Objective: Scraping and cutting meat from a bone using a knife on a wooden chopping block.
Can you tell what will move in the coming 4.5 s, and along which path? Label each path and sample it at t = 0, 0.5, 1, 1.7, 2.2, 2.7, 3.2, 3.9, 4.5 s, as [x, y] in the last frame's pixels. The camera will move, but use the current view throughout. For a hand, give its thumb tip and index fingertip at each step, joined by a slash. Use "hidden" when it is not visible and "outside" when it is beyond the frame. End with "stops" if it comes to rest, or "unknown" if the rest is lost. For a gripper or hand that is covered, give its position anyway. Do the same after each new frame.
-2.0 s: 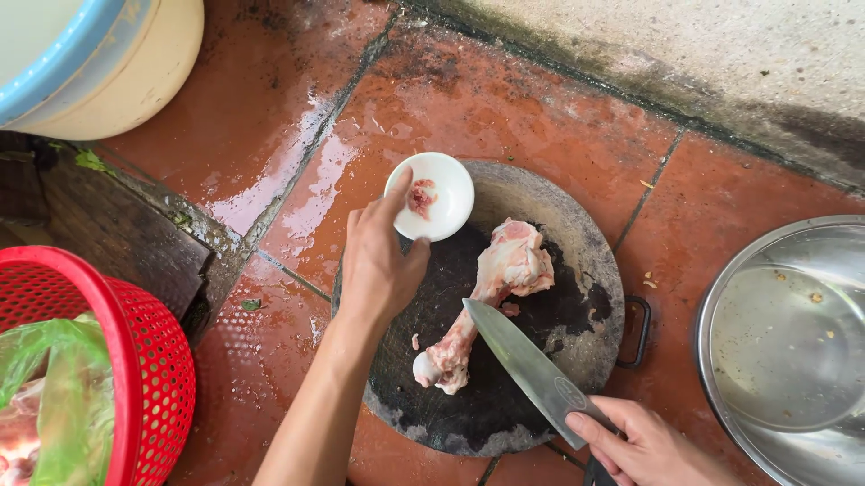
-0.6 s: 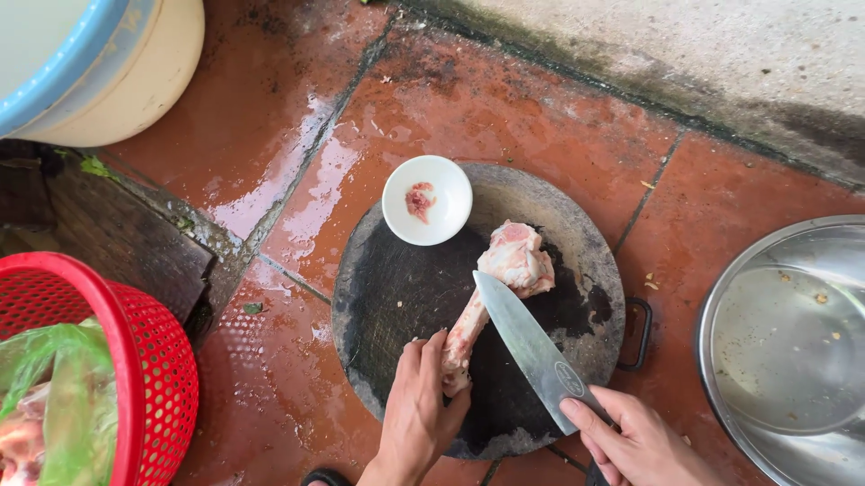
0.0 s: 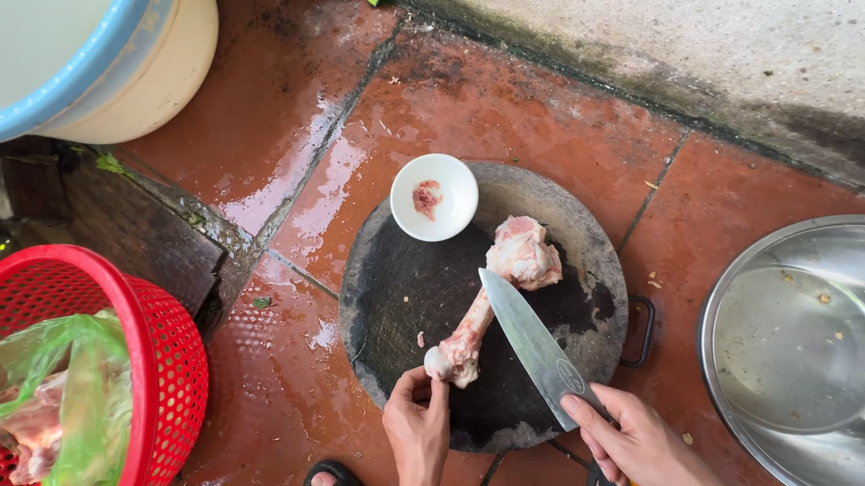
kitchen knife with orange handle: [541, 354] [546, 349] [546, 349] [526, 360] [526, 360] [498, 382] [507, 362] [488, 359] [464, 351]
raw meaty leg bone: [487, 304] [485, 298] [511, 340] [494, 347] [491, 346] stops
left hand: [439, 380]/[437, 376] [468, 372]/[448, 344] [485, 413]/[474, 377] [482, 418]/[445, 360] [408, 370]/[402, 367] [373, 367]/[360, 383] [441, 424]/[430, 400] [447, 427]/[433, 389] [435, 419]/[427, 387]
right hand: [572, 407]/[580, 435] [576, 403]/[584, 431] [580, 410]/[584, 432] [562, 416]/[569, 443] [560, 417]/[569, 443] [540, 436]/[543, 454] [536, 408]/[545, 438] [515, 409]/[522, 427] [488, 396]/[496, 418]

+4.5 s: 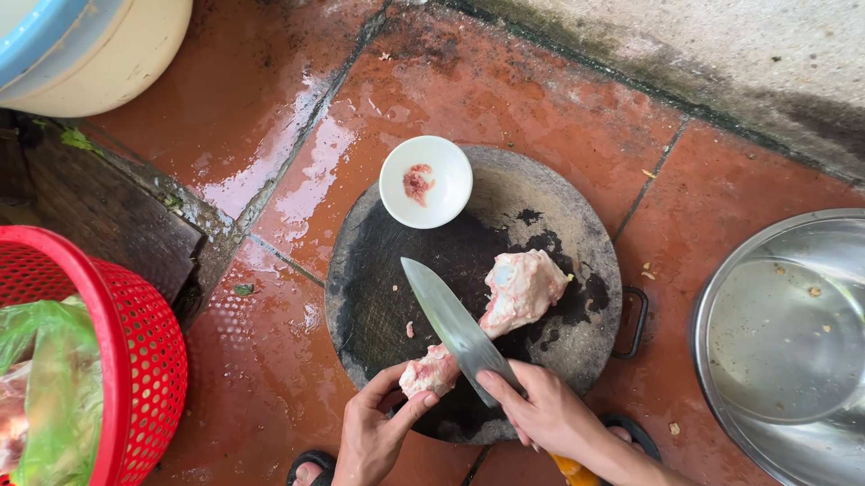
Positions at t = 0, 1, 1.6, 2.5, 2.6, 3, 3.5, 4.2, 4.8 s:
kitchen knife with orange handle: [462, 335] [449, 328] [449, 343] [515, 330] [516, 328] [513, 328] [515, 328] [516, 327] [510, 335]
left hand: [432, 403]/[424, 371] [434, 403]/[423, 370] [436, 403]/[424, 367] [460, 369]/[446, 374] [444, 334]/[432, 334] [431, 193]/[416, 206] [392, 215]/[407, 185] [464, 395]/[443, 358] [407, 363]/[453, 367]
right hand: [486, 381]/[493, 402] [464, 370]/[476, 399] [467, 383]/[475, 417] [533, 382]/[542, 418] [535, 380]/[542, 414] [531, 380]/[536, 413] [534, 380]/[542, 415] [537, 386]/[550, 420] [534, 392]/[538, 414]

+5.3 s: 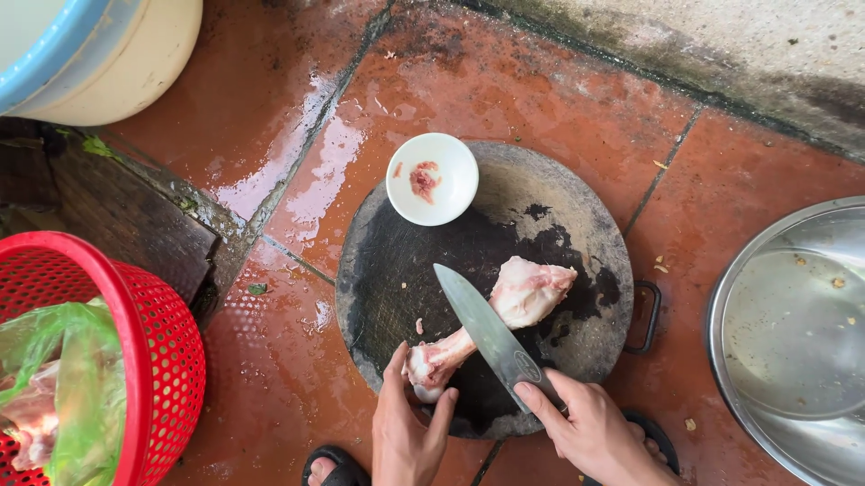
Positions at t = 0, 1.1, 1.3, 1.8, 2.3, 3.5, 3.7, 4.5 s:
kitchen knife with orange handle: [495, 340] [502, 346] [505, 350] [521, 362] [533, 368] [536, 387] [535, 387] [521, 384]
raw meaty leg bone: [482, 331] [528, 331] [518, 314] [509, 307] [528, 325] [538, 340] stops
left hand: [450, 396]/[402, 349] [460, 377]/[440, 356] [451, 380]/[441, 360] [456, 371]/[431, 346] [464, 398]/[461, 375] [497, 419]/[471, 394] [486, 413]/[468, 399] [487, 422]/[468, 407]
right hand: [526, 393]/[536, 410] [539, 400]/[548, 419] [545, 404]/[556, 427] [560, 414]/[562, 430] [575, 423]/[581, 447] [585, 443]/[578, 438] [583, 444]/[576, 437] [563, 434]/[569, 451]

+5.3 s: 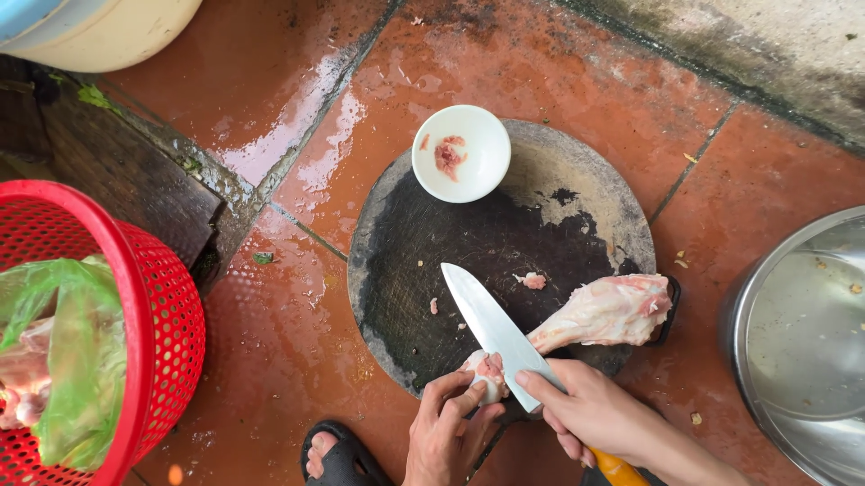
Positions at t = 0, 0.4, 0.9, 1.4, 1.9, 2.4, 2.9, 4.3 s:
kitchen knife with orange handle: [501, 340] [506, 353] [502, 356] [500, 359] [495, 354] [511, 332] [509, 329] [496, 359]
left hand: [498, 409]/[481, 392] [496, 411]/[478, 395] [494, 413]/[478, 400] [493, 410]/[474, 401] [491, 407]/[471, 394] [495, 375]/[470, 346] [485, 366]/[471, 366] [473, 385]/[471, 376]
right hand: [526, 380]/[540, 410] [535, 400]/[546, 430] [531, 405]/[542, 435] [534, 405]/[549, 435] [526, 399]/[543, 428] [544, 389]/[540, 400] [544, 385]/[538, 396] [529, 403]/[545, 439]

